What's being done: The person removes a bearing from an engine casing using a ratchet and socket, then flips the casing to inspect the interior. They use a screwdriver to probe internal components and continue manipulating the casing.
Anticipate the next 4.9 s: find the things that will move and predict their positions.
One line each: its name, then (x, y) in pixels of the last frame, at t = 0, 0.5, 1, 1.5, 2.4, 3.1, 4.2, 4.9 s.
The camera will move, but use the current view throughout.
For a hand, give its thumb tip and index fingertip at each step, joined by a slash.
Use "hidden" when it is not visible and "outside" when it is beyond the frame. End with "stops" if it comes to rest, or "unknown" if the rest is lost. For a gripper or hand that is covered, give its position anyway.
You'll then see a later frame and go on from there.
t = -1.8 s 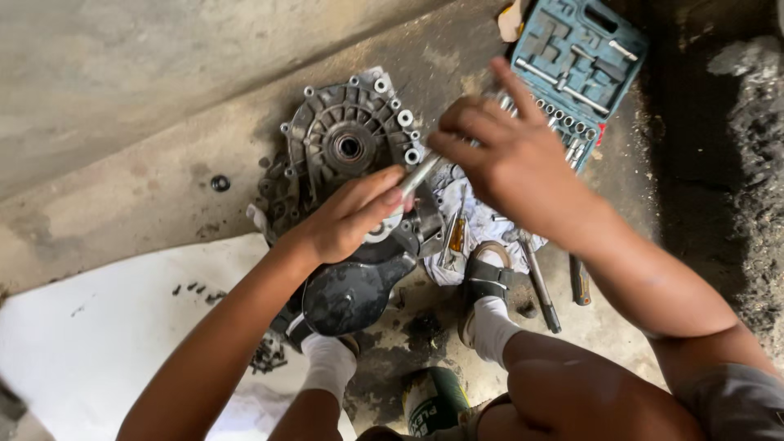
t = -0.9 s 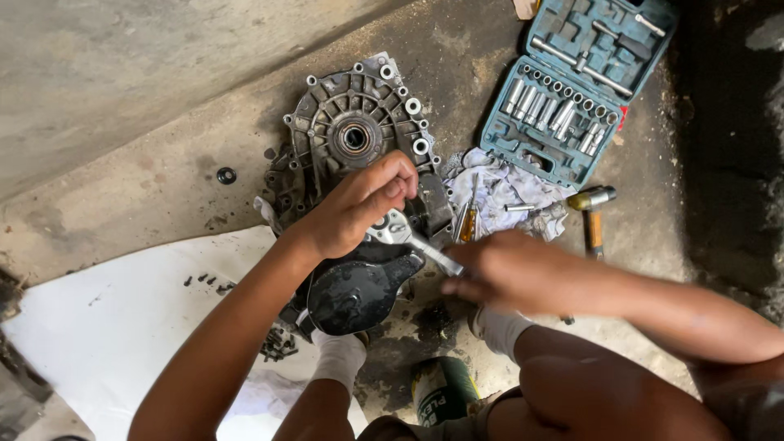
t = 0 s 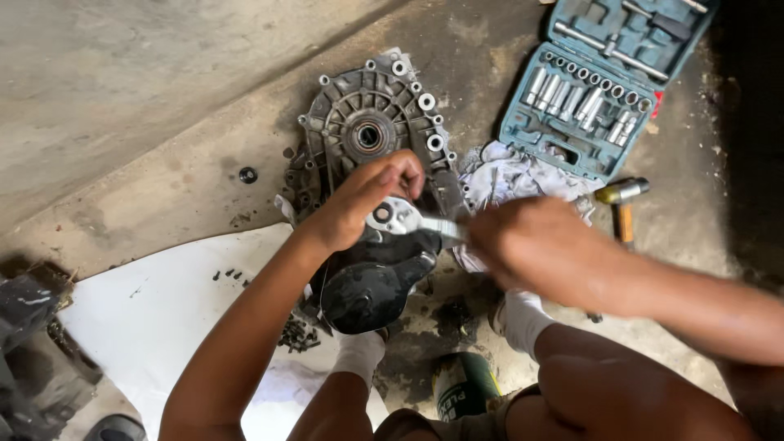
chrome ratchet wrench with socket: (441, 227) (431, 202) (451, 229) (430, 248) (442, 196) (437, 240) (420, 161) (433, 255)
left hand: (397, 180)/(412, 196) (393, 181)/(412, 198) (409, 164)/(415, 190) (403, 162)/(426, 161) (348, 124)/(417, 168) (396, 152)/(420, 194) (406, 189)/(415, 193) (411, 173)/(419, 187)
right hand: (471, 256)/(468, 239) (504, 194)/(480, 197) (468, 256)/(463, 237) (436, 278)/(432, 249) (472, 214)/(466, 190) (458, 270)/(444, 233) (485, 162)/(463, 142) (447, 288)/(457, 277)

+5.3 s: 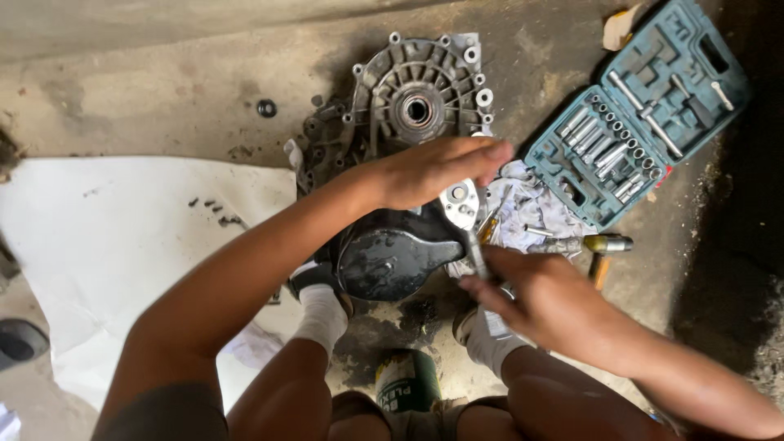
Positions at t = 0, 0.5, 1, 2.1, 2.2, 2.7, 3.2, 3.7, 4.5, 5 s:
chrome ratchet wrench with socket: (475, 251) (468, 255) (483, 235) (490, 183) (467, 241) (464, 240) (485, 232) (509, 169) (466, 245) (467, 228)
left hand: (494, 149)/(485, 185) (495, 151)/(466, 193) (490, 146)/(464, 193) (491, 156)/(472, 193) (488, 152)/(466, 192) (491, 161)/(455, 196) (496, 167)/(452, 197) (496, 167)/(460, 201) (482, 173)/(466, 184) (475, 169)/(459, 185)
right hand: (468, 286)/(481, 273) (474, 272)/(488, 266) (486, 253)/(483, 233) (519, 235)/(501, 202) (484, 262)/(479, 219) (480, 263)/(472, 225) (488, 260)/(488, 234) (516, 203)/(520, 162) (483, 280)/(485, 274) (507, 248)/(489, 241)

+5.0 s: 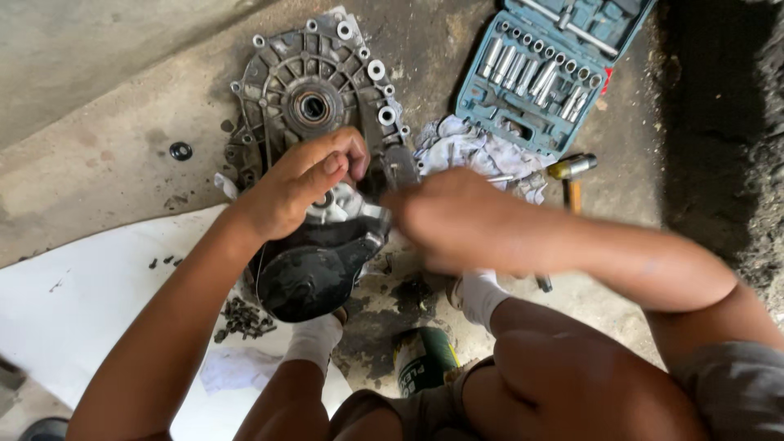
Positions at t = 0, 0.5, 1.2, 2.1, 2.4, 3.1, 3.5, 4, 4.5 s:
chrome ratchet wrench with socket: (374, 212) (376, 171) (360, 243) (355, 238) (366, 179) (360, 135) (384, 223) (391, 210) (378, 219)
left hand: (338, 159)/(357, 170) (357, 166)/(355, 179) (335, 145)/(346, 179) (332, 145)/(338, 183) (339, 151)/(344, 170) (340, 157)/(348, 180) (347, 167)/(354, 181) (347, 164)/(346, 184) (336, 160)/(347, 188)
right hand: (423, 218)/(406, 215) (435, 179)/(409, 172) (432, 237)/(375, 224) (431, 239)/(366, 206) (422, 190)/(375, 155) (415, 129)/(393, 117) (412, 256)/(397, 243) (431, 225)/(402, 215) (416, 244)/(420, 239)

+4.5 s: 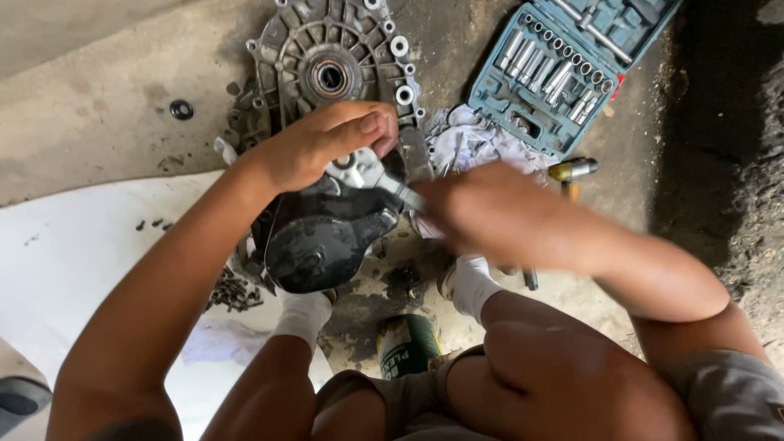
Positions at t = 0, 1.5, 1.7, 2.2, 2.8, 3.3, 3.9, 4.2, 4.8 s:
chrome ratchet wrench with socket: (402, 192) (414, 141) (412, 142) (421, 159) (414, 194) (418, 169) (403, 176) (401, 208) (403, 174)
left hand: (374, 126)/(372, 159) (416, 130)/(391, 155) (403, 109)/(394, 157) (410, 105)/(434, 134) (397, 112)/(375, 157) (386, 161)/(382, 186) (363, 155)/(356, 182) (373, 178)/(351, 189) (374, 162)/(359, 165)
right hand: (434, 222)/(437, 217) (439, 157)/(405, 138) (433, 170)/(416, 149) (423, 199)/(411, 173) (436, 220)/(428, 184) (452, 187)/(433, 177) (455, 190)/(431, 173) (434, 233)/(428, 220) (437, 188)/(433, 166)

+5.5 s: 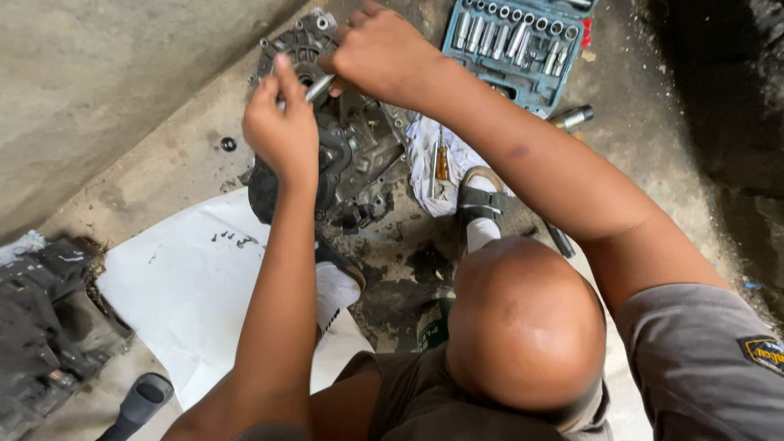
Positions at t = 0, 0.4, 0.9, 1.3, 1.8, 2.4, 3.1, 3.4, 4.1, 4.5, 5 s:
chrome ratchet wrench with socket: (318, 88) (341, 118) (339, 85) (348, 102) (334, 182) outside (433, 159) (402, 151) stops
grey metal engine casing with black end cover: (328, 135) (328, 135) (328, 135) (328, 135) (328, 135) (328, 135) (328, 135) (318, 136) (304, 136) (312, 135) (320, 145)
left hand: (282, 57)/(298, 95) (313, 64)/(309, 101) (297, 44)/(305, 81) (323, 59)/(318, 89) unknown
right hand: (340, 92)/(336, 68) (345, 124)/(370, 113) (331, 102)/(363, 73) (341, 111)/(381, 99) (442, 57)/outside outside/(294, 404) (444, 158)/(463, 137) (366, 126)/(372, 113) (272, 216)/(272, 180) (276, 178)/(271, 172) (324, 207)/(314, 200)

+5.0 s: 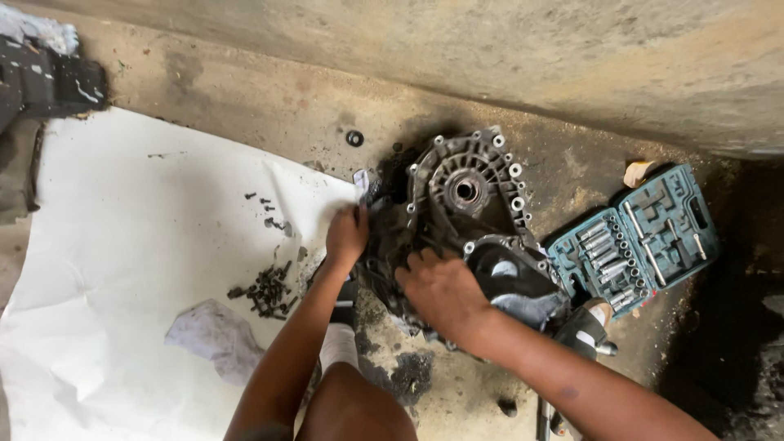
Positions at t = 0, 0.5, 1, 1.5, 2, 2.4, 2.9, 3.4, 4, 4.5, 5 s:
grey metal engine casing with black end cover: (459, 239) (460, 249) (468, 256) (521, 255) (547, 253) (555, 243) (537, 243) (533, 259) (512, 288) (508, 250) (491, 221)
left hand: (366, 202)/(361, 210) (378, 221)/(375, 221) (412, 205)/(401, 201) (460, 205)/(431, 216) (455, 228)/(445, 218) (491, 200)/(460, 217) (464, 191)/(447, 217) (441, 216)/(435, 235) (443, 308)/(442, 313) (425, 277)/(430, 275) (407, 251)/(411, 259)
right hand: (429, 297)/(422, 281) (427, 336)/(447, 310) (440, 349)/(472, 341) (636, 294)/(653, 282) (706, 249)/(697, 241) (692, 217)/(682, 214) (669, 214)/(672, 212) (642, 195)/(624, 196) (545, 173)/(553, 157) (554, 114)/(580, 116) (627, 182)/(630, 174)

